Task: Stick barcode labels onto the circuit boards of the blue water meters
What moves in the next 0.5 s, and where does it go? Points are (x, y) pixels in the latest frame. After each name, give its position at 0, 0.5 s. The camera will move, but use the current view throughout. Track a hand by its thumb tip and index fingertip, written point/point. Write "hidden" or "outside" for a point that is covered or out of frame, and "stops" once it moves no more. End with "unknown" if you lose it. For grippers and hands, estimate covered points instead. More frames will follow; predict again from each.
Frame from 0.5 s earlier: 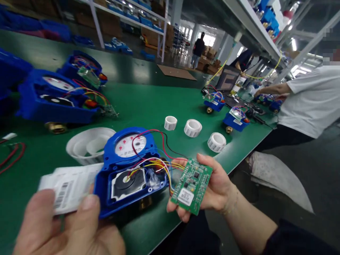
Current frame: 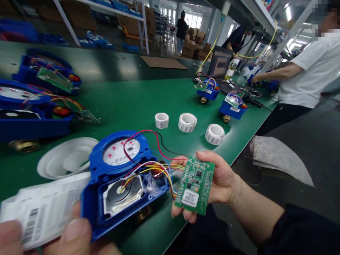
blue water meter: (123, 181) (133, 184)
right hand: (193, 154)/(171, 168) (194, 167)/(175, 183)

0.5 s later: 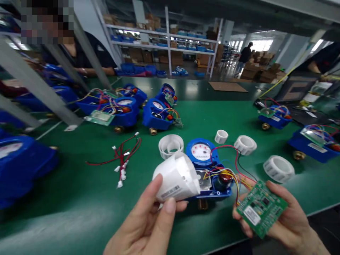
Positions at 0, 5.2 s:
blue water meter: (206, 170) (213, 177)
right hand: (261, 181)/(236, 186) (228, 207)/(224, 209)

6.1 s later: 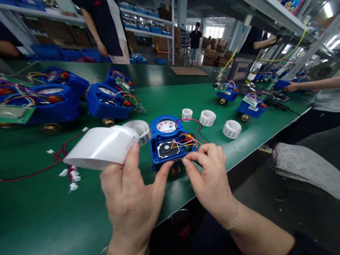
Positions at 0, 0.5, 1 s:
curled white barcode label strip: (101, 147) (106, 145) (91, 151)
left hand: (168, 164)/(132, 145) (166, 162)/(134, 144) (155, 165)/(120, 145)
right hand: (187, 160)/(186, 161) (175, 158)/(192, 151) (211, 136)/(210, 134)

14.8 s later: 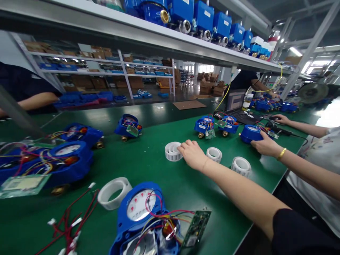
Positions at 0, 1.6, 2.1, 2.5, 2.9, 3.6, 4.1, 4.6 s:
large roll of barcode labels: (174, 151) hidden hidden hidden hidden hidden hidden outside

